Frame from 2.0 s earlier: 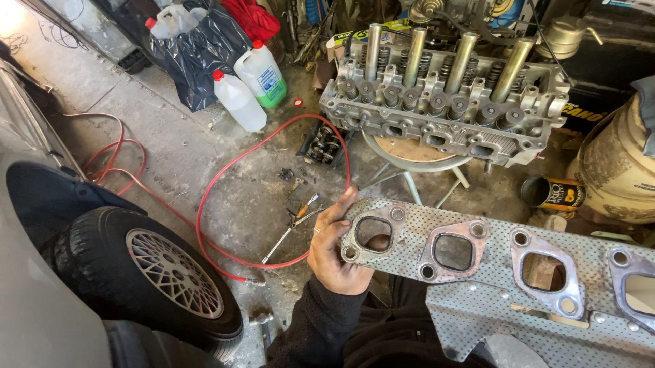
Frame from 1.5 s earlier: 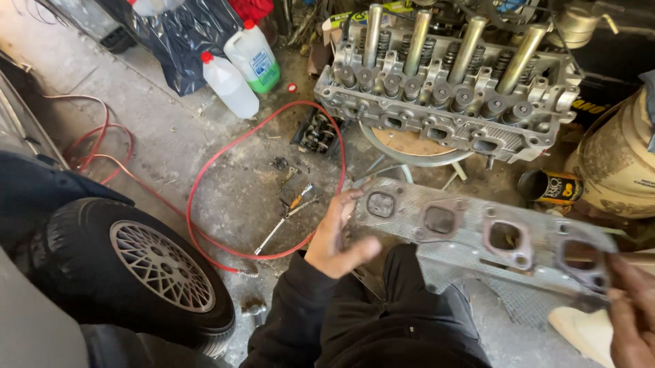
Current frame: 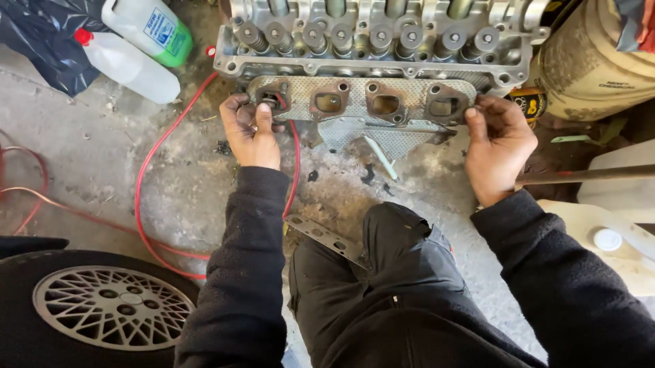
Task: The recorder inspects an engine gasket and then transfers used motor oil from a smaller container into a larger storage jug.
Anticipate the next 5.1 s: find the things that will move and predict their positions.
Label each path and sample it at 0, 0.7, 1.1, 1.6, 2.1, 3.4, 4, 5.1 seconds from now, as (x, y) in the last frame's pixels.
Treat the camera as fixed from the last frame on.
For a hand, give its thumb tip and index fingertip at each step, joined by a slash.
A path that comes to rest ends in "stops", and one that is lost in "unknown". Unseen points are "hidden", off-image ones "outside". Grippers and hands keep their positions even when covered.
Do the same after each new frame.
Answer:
used exhaust gasket with heat shield: (358, 102) (357, 105) (355, 106) (358, 104) (359, 104) (357, 103) (352, 109) (376, 75)

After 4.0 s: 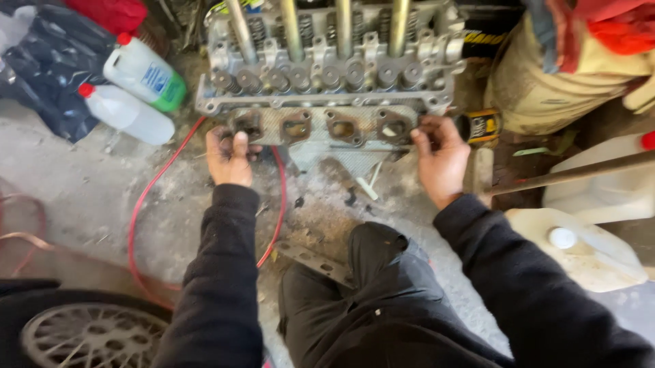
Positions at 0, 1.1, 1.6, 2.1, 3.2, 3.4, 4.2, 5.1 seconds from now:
used exhaust gasket with heat shield: (320, 131) (328, 101) (337, 97) (348, 106) (342, 135) (337, 139) (343, 149) (341, 149)
right hand: (415, 130)/(422, 121) (416, 120)/(421, 110) (415, 119)/(423, 109) (411, 124)/(417, 110) (439, 139)/(443, 130) (433, 141)/(434, 134) (427, 156)/(432, 150) (434, 154)/(437, 150)

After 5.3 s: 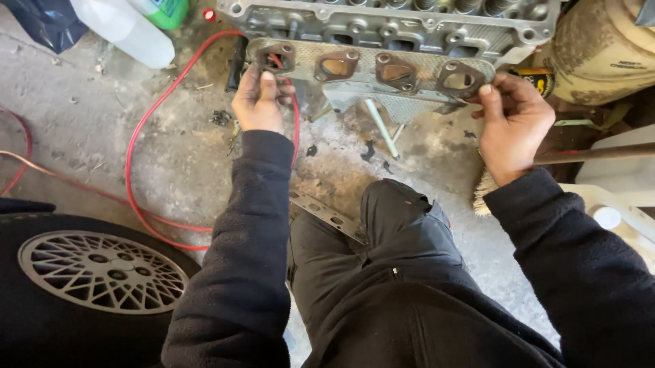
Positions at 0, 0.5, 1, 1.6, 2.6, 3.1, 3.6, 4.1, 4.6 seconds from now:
used exhaust gasket with heat shield: (366, 74) (370, 83) (385, 114) (394, 107) (410, 108) (398, 94) (402, 91) (412, 76) (450, 106)
shiny new perforated metal gasket: (327, 216) (327, 216) (327, 216) (322, 217) (320, 217) (229, 166) (329, 167) (427, 159) (346, 118)
left hand: (269, 74)/(267, 63) (273, 86)/(271, 75) (308, 218)/(312, 202) (334, 227)/(331, 222) (304, 206)/(288, 211) (204, 185)/(200, 181) (252, 165)/(250, 158) (311, 154)/(307, 140) (238, 144)/(236, 127)
right hand: (485, 87)/(489, 79) (487, 95)/(492, 87) (501, 132)/(504, 130) (519, 129)/(522, 130) (537, 128)/(540, 130) (524, 110)/(523, 107) (543, 105)/(537, 96) (548, 104)/(541, 93) (557, 105)/(551, 95)

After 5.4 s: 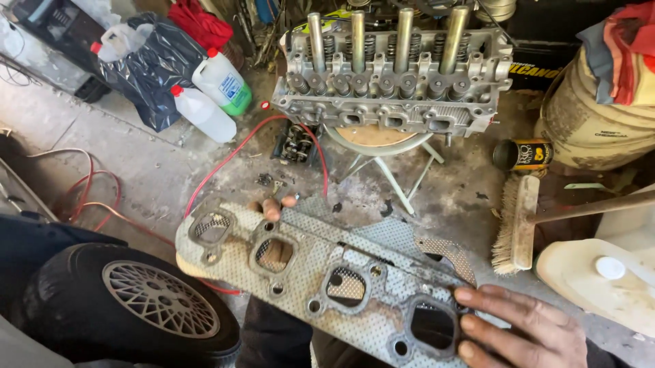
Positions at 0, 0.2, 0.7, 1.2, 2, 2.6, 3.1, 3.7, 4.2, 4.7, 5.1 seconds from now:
used exhaust gasket with heat shield: (312, 271) (308, 277) (375, 188) (398, 157) (381, 221) (409, 205) (406, 183) (406, 210) (396, 211) (397, 187) (390, 177)
shiny new perforated metal gasket: (333, 296) (328, 292) (375, 224) (373, 186) (369, 185) (341, 168) (285, 161) (367, 172) (382, 177) (299, 154) (259, 154)
left hand: (254, 236)/(262, 208) (246, 250)/(249, 218) (290, 199)/(296, 195) (311, 191)/(315, 177) (312, 189)/(315, 181) (286, 188)/(289, 168) (237, 188)/(238, 171) (310, 187)/(311, 170) (323, 188)/(323, 173) (251, 184)/(249, 161) (215, 187)/(213, 169)
right hand: (463, 341)/(473, 324) (456, 342)/(470, 324) (509, 241)/(516, 231) (509, 213)/(502, 203) (497, 221)/(486, 207) (525, 214)/(522, 202) (536, 213)/(531, 201) (522, 213)/(515, 201) (520, 211)/(513, 198) (528, 209)/(522, 197) (532, 210)/(525, 196)

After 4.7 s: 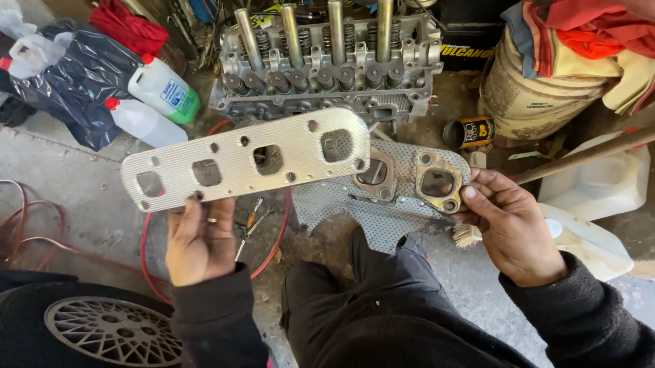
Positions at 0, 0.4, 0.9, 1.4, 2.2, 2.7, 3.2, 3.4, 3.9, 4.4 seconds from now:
used exhaust gasket with heat shield: (348, 184) (340, 175) (340, 177) (345, 180) (358, 204) (350, 212) (345, 217) (346, 217) (343, 216) (354, 157)
shiny new perforated metal gasket: (241, 164) (197, 168) (192, 170) (184, 171) (307, 177) (335, 183) (335, 182) (343, 179) (344, 181) (326, 184)
left hand: (191, 202)/(186, 178) (150, 211)/(146, 192) (144, 214)/(143, 197) (138, 219)/(134, 202) (242, 204)/(236, 182) (274, 204)/(270, 189) (272, 202)/(268, 189) (280, 201)/(277, 197) (280, 204)/(273, 188) (256, 204)/(254, 198)

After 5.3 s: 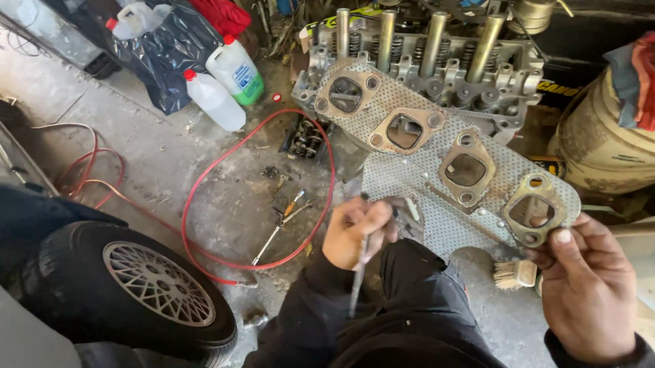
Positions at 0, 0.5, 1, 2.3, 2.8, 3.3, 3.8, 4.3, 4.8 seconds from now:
used exhaust gasket with heat shield: (433, 156) (405, 169) (451, 173) (458, 200) (463, 201) (459, 206) (479, 196) (497, 198) (494, 199)
shiny new perforated metal gasket: (360, 268) (359, 259) (382, 290) (365, 271) (376, 276) (378, 273) (375, 280) (387, 268) (381, 275)
left hand: (378, 206)/(383, 220) (370, 200)/(376, 201) (400, 229)/(401, 219) (406, 221)/(397, 216) (419, 235)/(409, 230) (423, 231)/(409, 230) (420, 243)/(413, 236) (439, 234)/(420, 222) (433, 237)/(416, 218)
right hand: (567, 235)/(563, 227) (518, 255)/(527, 244) (481, 243)/(493, 203) (456, 248)/(453, 235) (470, 240)/(463, 219) (461, 243)/(459, 222) (486, 231)/(477, 209) (486, 238)/(489, 202) (506, 238)/(494, 228)

